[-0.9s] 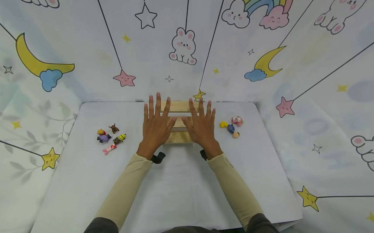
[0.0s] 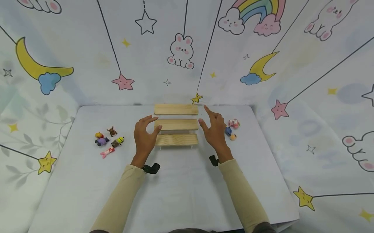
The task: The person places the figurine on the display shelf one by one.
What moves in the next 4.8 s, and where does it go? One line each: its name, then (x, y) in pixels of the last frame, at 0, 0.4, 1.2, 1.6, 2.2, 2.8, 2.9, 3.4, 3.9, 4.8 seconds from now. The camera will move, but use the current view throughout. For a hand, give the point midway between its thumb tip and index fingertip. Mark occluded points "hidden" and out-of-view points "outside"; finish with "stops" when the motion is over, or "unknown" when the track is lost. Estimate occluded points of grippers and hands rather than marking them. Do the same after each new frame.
yellow duck figurine: (220, 127) (220, 127) (220, 127) (220, 127) (220, 127) (220, 127) (220, 127) (220, 123) (220, 121) (216, 115)
right hand: (203, 113) (211, 116) (223, 123) (226, 126) (226, 127) (221, 126) (221, 125) (222, 122) (223, 120) (218, 114)

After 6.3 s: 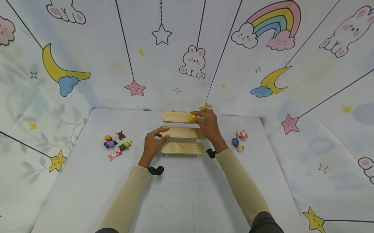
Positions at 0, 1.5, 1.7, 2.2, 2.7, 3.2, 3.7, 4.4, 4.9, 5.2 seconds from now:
right hand: (193, 116) (188, 116) (187, 116) (190, 116) (207, 117) (219, 124) (233, 127) (244, 127) stops

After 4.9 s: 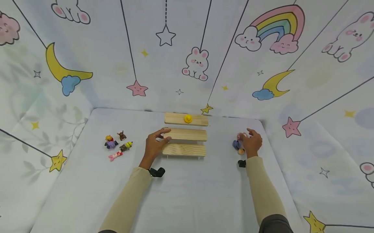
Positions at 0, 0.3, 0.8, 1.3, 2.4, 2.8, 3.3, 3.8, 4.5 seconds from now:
pink figurine with green and white top: (243, 136) (243, 136) (244, 134) (240, 133) (233, 129) (227, 122) (218, 117) (208, 116) (204, 117)
right hand: (246, 131) (246, 132) (243, 132) (240, 131) (233, 128) (226, 120) (217, 116) (207, 114) (203, 115)

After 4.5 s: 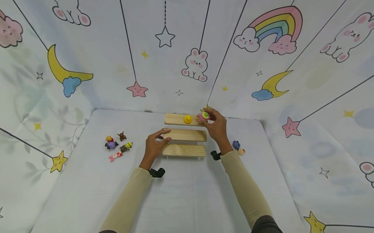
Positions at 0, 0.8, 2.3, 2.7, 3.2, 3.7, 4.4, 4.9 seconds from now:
blue figurine: (236, 145) (236, 145) (236, 145) (236, 145) (236, 145) (228, 143) stops
right hand: (203, 115) (202, 116) (236, 136) (240, 141) (240, 142) (235, 141) (230, 142) (230, 144)

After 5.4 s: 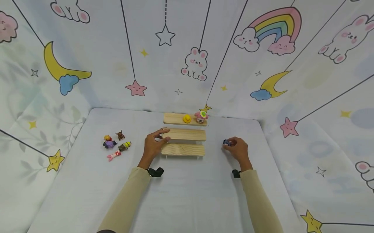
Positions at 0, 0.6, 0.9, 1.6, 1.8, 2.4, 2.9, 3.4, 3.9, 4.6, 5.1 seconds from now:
blue figurine: (226, 142) (219, 136) (215, 134) (205, 134) (203, 134) stops
right hand: (227, 144) (219, 136) (215, 134) (205, 134) (204, 134) (201, 134) (201, 134) (206, 135) (218, 137) (235, 143) (241, 149)

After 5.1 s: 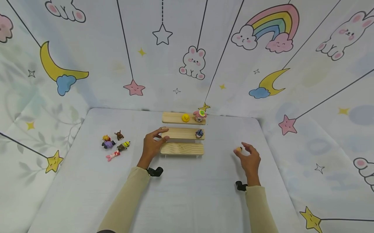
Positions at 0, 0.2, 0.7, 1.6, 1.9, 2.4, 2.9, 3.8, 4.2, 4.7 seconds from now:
small peach round figurine: (238, 150) (238, 150) (239, 149) (238, 149) (238, 149) (238, 146) (237, 145) (234, 147) (232, 148) (231, 145)
right hand: (240, 147) (240, 150) (242, 150) (239, 150) (239, 149) (239, 145) (238, 143) (235, 143) (234, 145) (231, 144)

